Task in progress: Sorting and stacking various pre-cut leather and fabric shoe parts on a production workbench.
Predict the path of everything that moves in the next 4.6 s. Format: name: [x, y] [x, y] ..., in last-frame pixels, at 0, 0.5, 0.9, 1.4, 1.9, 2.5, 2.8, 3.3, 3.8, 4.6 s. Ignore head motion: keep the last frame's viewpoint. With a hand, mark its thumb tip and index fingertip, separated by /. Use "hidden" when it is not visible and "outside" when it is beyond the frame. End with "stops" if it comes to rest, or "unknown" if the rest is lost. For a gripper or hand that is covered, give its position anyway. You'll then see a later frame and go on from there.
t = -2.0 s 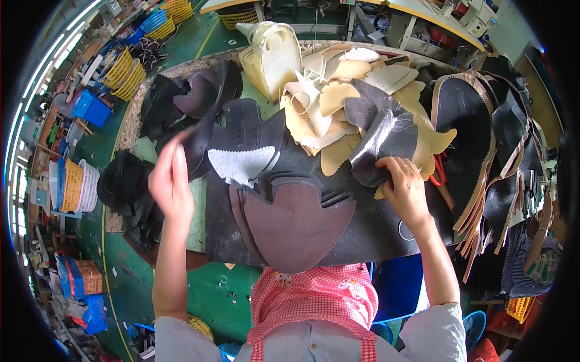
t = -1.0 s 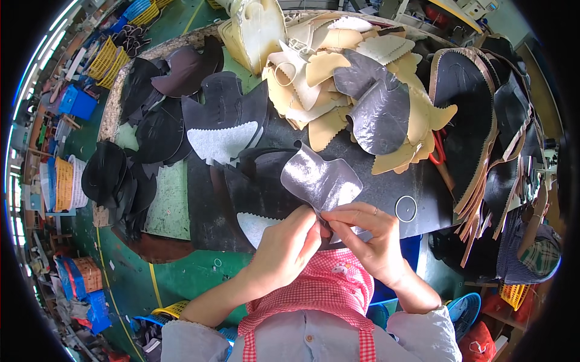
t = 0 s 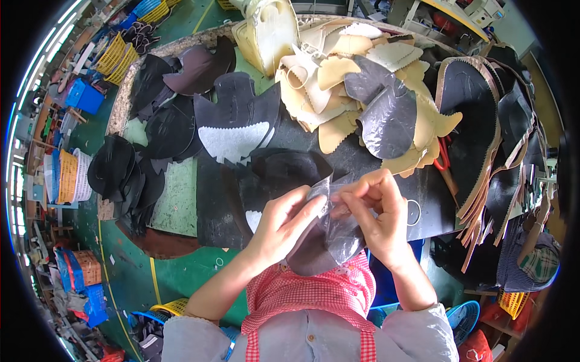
brown fabric lining piece: [317, 237] [316, 237] [301, 211] [315, 258] [280, 218] [287, 197] [289, 194] [294, 196] [298, 201] [298, 201]
clear plastic backing film: [343, 226] [392, 253] hidden hidden hidden hidden hidden hidden hidden hidden
left hand: [319, 206]/[314, 212] [284, 190]/[284, 210] [298, 242]/[290, 241] [283, 255]/[293, 237] [244, 204]/[236, 210] [299, 226]/[283, 192] [324, 255]/[307, 200] [324, 263]/[333, 223] [308, 227]/[305, 182] [241, 165]/[253, 133]
right hand: [348, 197]/[356, 195] [408, 242]/[404, 240] [386, 243]/[346, 250] [343, 248]/[302, 233] [307, 196]/[316, 188] [308, 188]/[316, 176] [334, 201]/[339, 191] [343, 191]/[351, 184] [312, 256]/[315, 209] [390, 150]/[390, 146]

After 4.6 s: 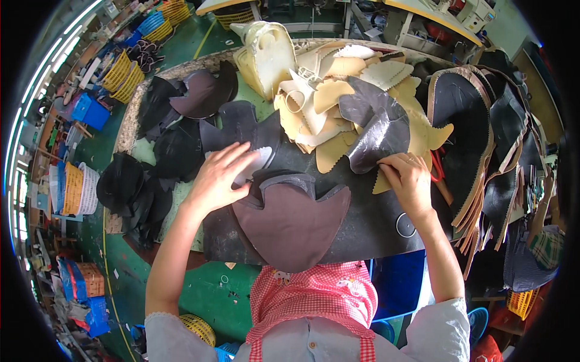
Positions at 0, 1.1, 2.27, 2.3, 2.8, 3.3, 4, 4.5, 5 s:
brown fabric lining piece: [381, 140] [320, 198] [320, 233] [320, 236] [322, 239] [317, 257] [297, 229] [328, 255] [314, 272]
black shoe upper with white toe patch: [240, 140] [292, 177] stops
clear plastic backing film: hidden hidden [338, 247] [338, 247] [338, 238] [336, 258] [392, 256] hidden hidden
left hand: [245, 186]/[255, 155] [320, 241]/[318, 239] [317, 239]/[314, 226] [315, 232]/[313, 227] [324, 244]/[311, 231] [323, 239]/[325, 235] [256, 193]/[260, 212] [287, 283]/[293, 274] [272, 273]/[254, 277]
right hand: [385, 167]/[385, 163] [332, 240]/[325, 231] [336, 215]/[344, 224] [337, 214]/[345, 224] [330, 217]/[320, 194] [324, 221]/[324, 213] [408, 260]/[402, 261] [367, 212]/[328, 230] [341, 256]/[347, 249]

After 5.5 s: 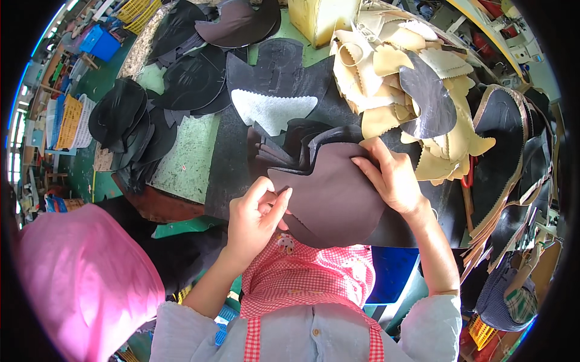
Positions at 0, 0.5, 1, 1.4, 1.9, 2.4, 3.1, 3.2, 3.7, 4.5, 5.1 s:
brown fabric lining piece: [331, 196] [336, 193] [336, 184] [327, 190] [327, 190] [327, 190] hidden hidden hidden hidden hidden
brown fabric lining piece: [426, 98] [426, 98] [426, 98] [426, 98] [426, 92] [425, 94] [365, 163] [363, 162] [363, 164] [353, 170] [346, 208]
black shoe upper with white toe patch: [276, 88] [276, 88] [276, 88] [276, 88] [280, 82] [325, 75] [314, 171] stops
clear plastic backing film: hidden hidden hidden hidden hidden hidden hidden hidden hidden [368, 212] [372, 224]
left hand: [289, 195]/[274, 201] [312, 198]/[301, 195] [356, 256]/[370, 212] [335, 209]/[328, 150] [272, 131]/[286, 89] [283, 154]/[307, 115] [355, 204]/[357, 202] [353, 210]/[353, 208] [355, 213]/[352, 214] [341, 212]/[333, 221] [353, 202]/[342, 192]
right hand: [357, 162]/[363, 150] [348, 156]/[354, 144] [383, 161]/[389, 147] [342, 213]/[367, 158] [432, 138]/[434, 113] [443, 121]/[445, 121] [366, 215]/[365, 195] [369, 208]/[363, 196] [374, 213]/[364, 199] [374, 205]/[372, 201] [381, 186]/[387, 200]

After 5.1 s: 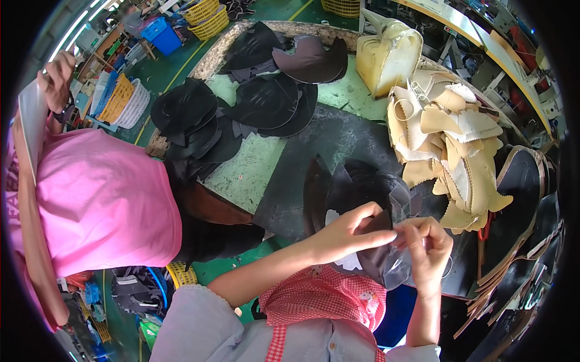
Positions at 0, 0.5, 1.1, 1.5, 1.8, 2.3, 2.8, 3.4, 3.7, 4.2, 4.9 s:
brown fabric lining piece: [381, 240] [339, 233] [398, 235] [403, 245] [412, 248] [376, 297] [365, 227] [354, 267] [359, 259] [362, 258] [367, 279]
clear plastic backing film: [399, 258] [394, 328] hidden hidden hidden hidden hidden hidden hidden hidden hidden
left hand: [388, 236]/[379, 228] [342, 181]/[345, 202] [349, 254]/[364, 244] [352, 260]/[341, 253] [363, 273]/[380, 241] [337, 280]/[353, 268] [329, 213]/[317, 204] [330, 280]/[340, 265] [348, 276]/[358, 245] [353, 255]/[366, 197] [372, 271]/[376, 256]
right hand: [412, 227]/[415, 240] [400, 330]/[395, 311] [458, 237]/[419, 210] [444, 227]/[429, 213] [447, 230]/[431, 213] [401, 292]/[379, 275] [391, 228]/[400, 227] [383, 310]/[379, 303] [363, 267]/[372, 257] [355, 261]/[368, 250] [406, 263]/[406, 228]

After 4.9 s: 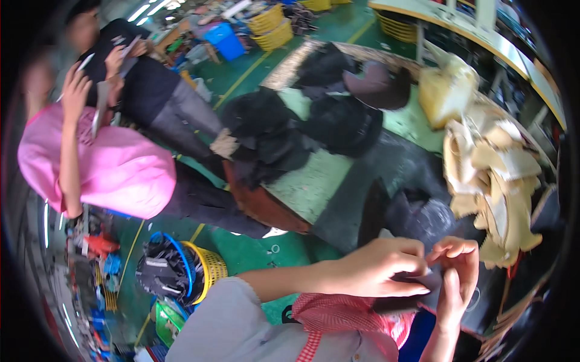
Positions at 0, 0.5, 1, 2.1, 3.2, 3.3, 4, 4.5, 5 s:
brown fabric lining piece: [410, 290] [416, 246] [398, 300] [397, 256] [384, 233] [381, 231] [392, 226] [415, 255] [405, 254]
left hand: [411, 288]/[418, 274] [401, 218]/[406, 214] [374, 264]/[367, 264] [367, 206]/[378, 212] [371, 192]/[369, 184] [374, 192]/[370, 185] [374, 204]/[372, 182] [392, 226]/[393, 217] [380, 219]/[372, 217]
right hand: [444, 279]/[447, 251] [424, 269]/[429, 255] [420, 308]/[423, 291] [413, 288]/[416, 278] [391, 265]/[397, 249] [384, 261]/[389, 243] [421, 282]/[433, 259] [430, 275]/[434, 247] [431, 249]/[438, 245]

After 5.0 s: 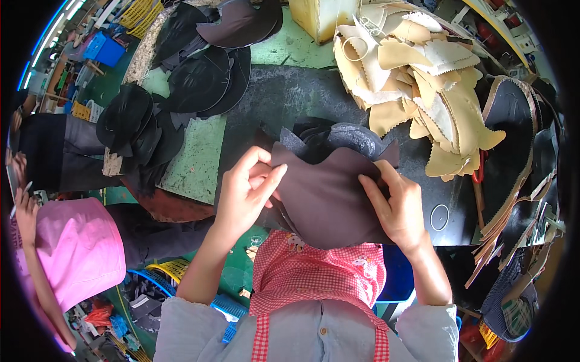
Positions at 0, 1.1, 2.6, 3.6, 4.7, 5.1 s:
brown fabric lining piece: [331, 199] [334, 178] [312, 182] hidden hidden hidden
stack of lined shoe uppers: [328, 176] [328, 176] [300, 180] [251, 14] [245, 18] [245, 18]
left hand: [283, 170]/[273, 171] [352, 244]/[370, 210] [256, 168]/[229, 135] [118, 160]/[112, 157] [142, 63]/[153, 73] [165, 45]/[176, 55]
right hand: [363, 182]/[371, 174] [393, 179]/[400, 166] [336, 210]/[345, 166] [285, 35]/[261, 18] [215, 84]/[210, 59] [213, 85]/[208, 60]

